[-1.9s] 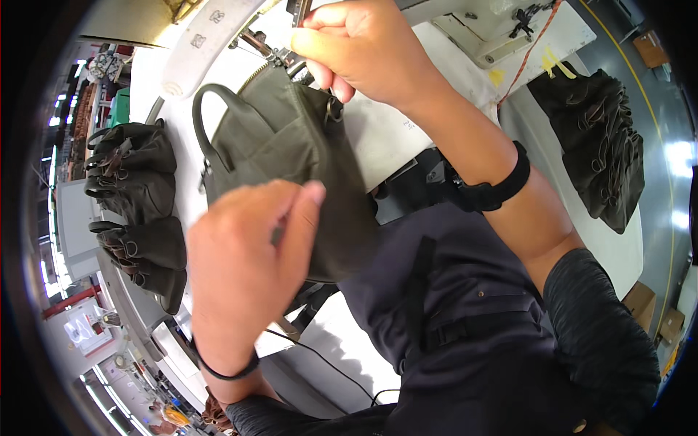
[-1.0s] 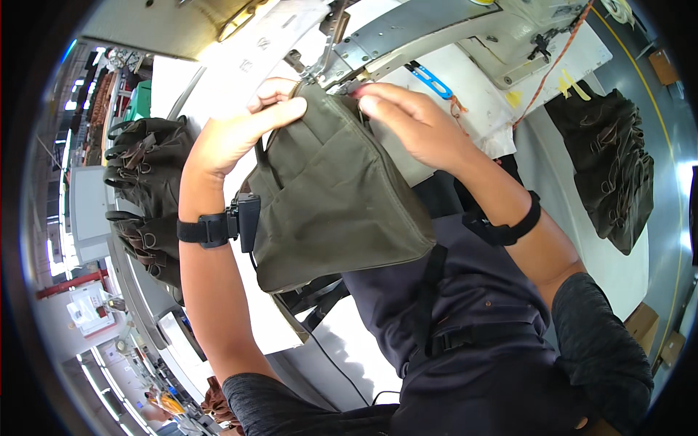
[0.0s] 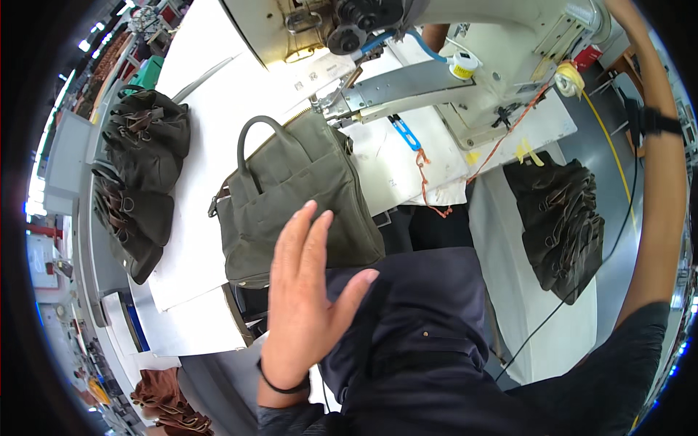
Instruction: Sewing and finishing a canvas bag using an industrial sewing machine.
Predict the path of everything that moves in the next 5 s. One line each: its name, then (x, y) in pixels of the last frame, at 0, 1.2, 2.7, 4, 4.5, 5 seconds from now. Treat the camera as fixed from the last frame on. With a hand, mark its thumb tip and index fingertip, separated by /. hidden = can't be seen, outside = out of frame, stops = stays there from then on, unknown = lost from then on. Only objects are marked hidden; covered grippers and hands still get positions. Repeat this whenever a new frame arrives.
olive canvas handbag: (297, 202) (279, 198) (247, 203) (237, 220) (234, 220) (230, 224)
blue thread snips: (405, 132) (405, 132) (407, 134) (385, 162) (341, 205) (301, 238)
left hand: (370, 272)/(336, 214) (359, 162)/(308, 110) (275, 258)/(280, 228) (305, 266)/(282, 244) (260, 235)/(257, 230) (254, 240)/(251, 230)

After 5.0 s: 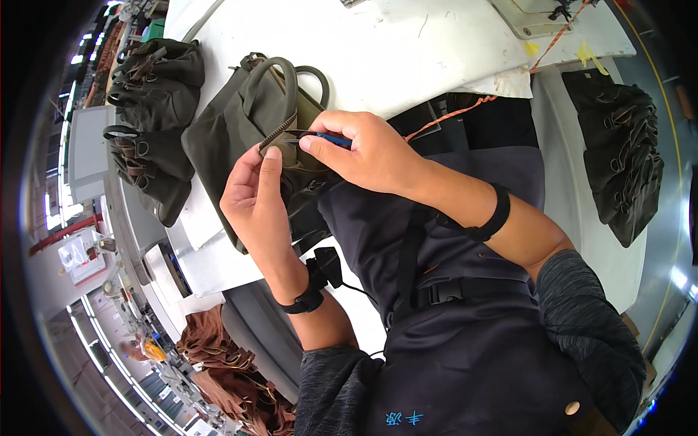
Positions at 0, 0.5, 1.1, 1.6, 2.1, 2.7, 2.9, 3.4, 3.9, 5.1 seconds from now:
olive canvas handbag: (245, 142) (248, 139) (259, 147) (264, 146) (263, 140) (247, 120) (230, 104) stops
blue thread snips: (325, 137) (335, 112) (358, 125) (363, 124) (371, 129) (440, 27) (454, 11) (454, 12) stops
curved metal bobbin cover: hidden hidden hidden hidden hidden outside outside outside (294, 52) (380, 42)
left hand: (271, 151)/(268, 141) (298, 151)/(289, 142) (324, 164)/(316, 156) (334, 162)/(331, 155) (341, 159)/(335, 155) (341, 131)/(322, 108) (374, 50)/(328, 21) outside/(349, 4) (300, 69)/(295, 44) (337, 6)/(332, 4)
right hand: (308, 146)/(317, 146) (315, 123)/(326, 140) (340, 135)/(342, 142) (347, 145)/(347, 145) (353, 148)/(351, 148) (432, 40)/(437, 28) (448, 18)/(448, 5) (450, 15)/(450, 5) (442, 18)/(441, 7) (446, 16)/(443, 7)

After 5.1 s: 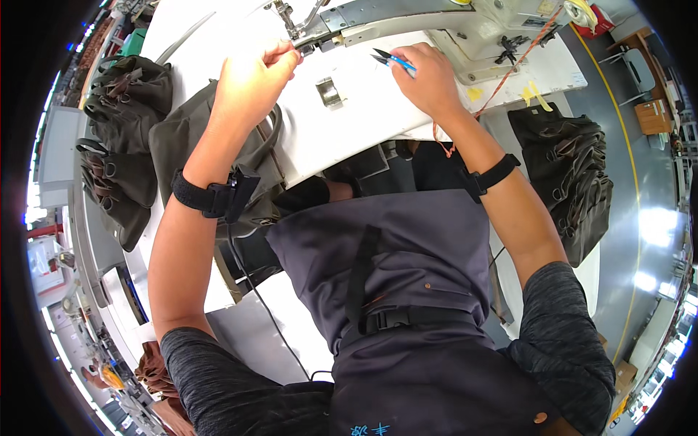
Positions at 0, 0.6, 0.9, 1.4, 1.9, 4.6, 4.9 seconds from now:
blue thread snips: (398, 61) (399, 58) (395, 57) (393, 55) (413, 68) stops
small metal bobbin case: hidden hidden (281, 39) (271, 41) (328, 125) (370, 137) (368, 137)
left hand: (295, 55)/(292, 51) (297, 56)/(290, 50) (282, 53)/(275, 50) (269, 52)/(262, 53) (314, 132)/(315, 124) (382, 143)/(366, 130) (378, 143)/(362, 130)
right hand: (395, 64)/(394, 55) (392, 60)/(396, 50) (391, 59)/(392, 52) (391, 56)/(394, 54) (358, 119)/(349, 127) outside outside

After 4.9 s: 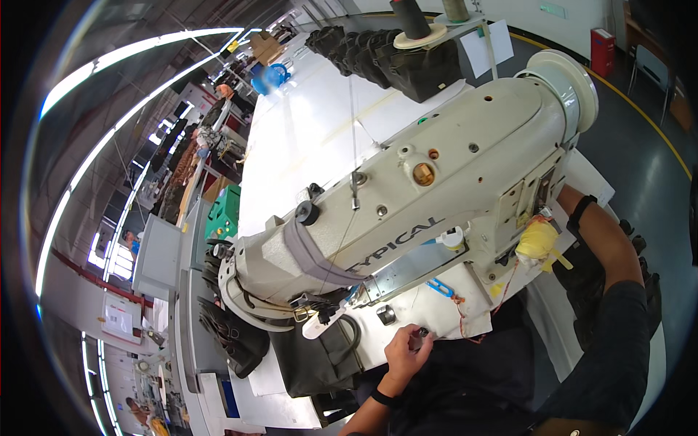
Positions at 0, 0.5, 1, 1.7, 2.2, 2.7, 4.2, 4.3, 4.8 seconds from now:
small metal bobbin case: (421, 332) (432, 325) (416, 332) (421, 331) (416, 332) (407, 329) (552, 221) (571, 215) hidden
left hand: (430, 334)/(417, 328) (426, 334)/(414, 329) (430, 332)/(418, 327) (429, 332)/(418, 326) (429, 334)/(417, 327) (410, 332)/(399, 326) (563, 212)/(566, 216) (570, 201)/(574, 204) (552, 184)/(551, 180)
right hand: (496, 139)/(486, 138) (528, 152)/(518, 149) (532, 145)/(525, 141) (533, 148)/(523, 146) (537, 158)/(534, 149) (523, 162)/(510, 157) (504, 148)/(500, 148) (514, 158)/(508, 156) (516, 165)/(517, 171)

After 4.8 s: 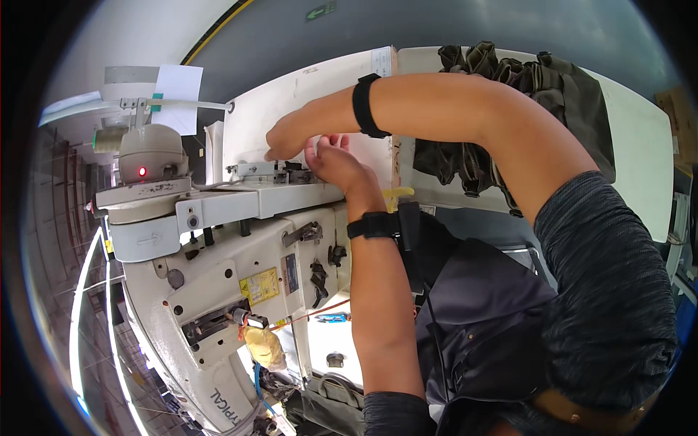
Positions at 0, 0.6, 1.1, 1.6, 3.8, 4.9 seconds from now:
left hand: (318, 135)/(317, 130) (319, 129)/(332, 117) (323, 133)/(326, 125) (312, 143)/(316, 133) (292, 123)/(295, 114) (299, 116)/(310, 123)
right hand: (278, 163)/(290, 158) (279, 161)/(281, 149) (279, 155)/(288, 145) (264, 171)/(267, 160) (477, 306)/(465, 311) (307, 127)/(300, 120)

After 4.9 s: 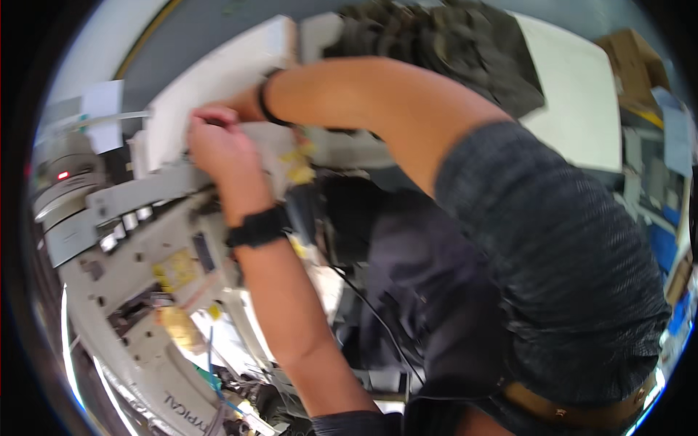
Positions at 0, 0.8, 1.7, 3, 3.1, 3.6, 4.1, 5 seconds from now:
blue thread snips: hidden (310, 282) (264, 299) hidden hidden hidden (268, 304) (268, 304)
bobbin wound with dark thread: hidden hidden hidden (338, 359) (328, 355) (339, 365) (350, 373) (343, 376)
left hand: (195, 110)/(204, 113) (357, 412)/(362, 406) (350, 395)/(356, 393) (347, 373)/(338, 371) (351, 372)/(340, 376) (326, 392)/(323, 365) (330, 387)/(329, 361) (344, 383)/(334, 370)
right hand: (203, 119)/(198, 114) (320, 264)/(310, 246) (281, 280)/(278, 267) (338, 358)/(336, 359) (327, 353)/(328, 356) (326, 369)/(320, 362) (362, 367)/(346, 377) (335, 377)/(331, 376)

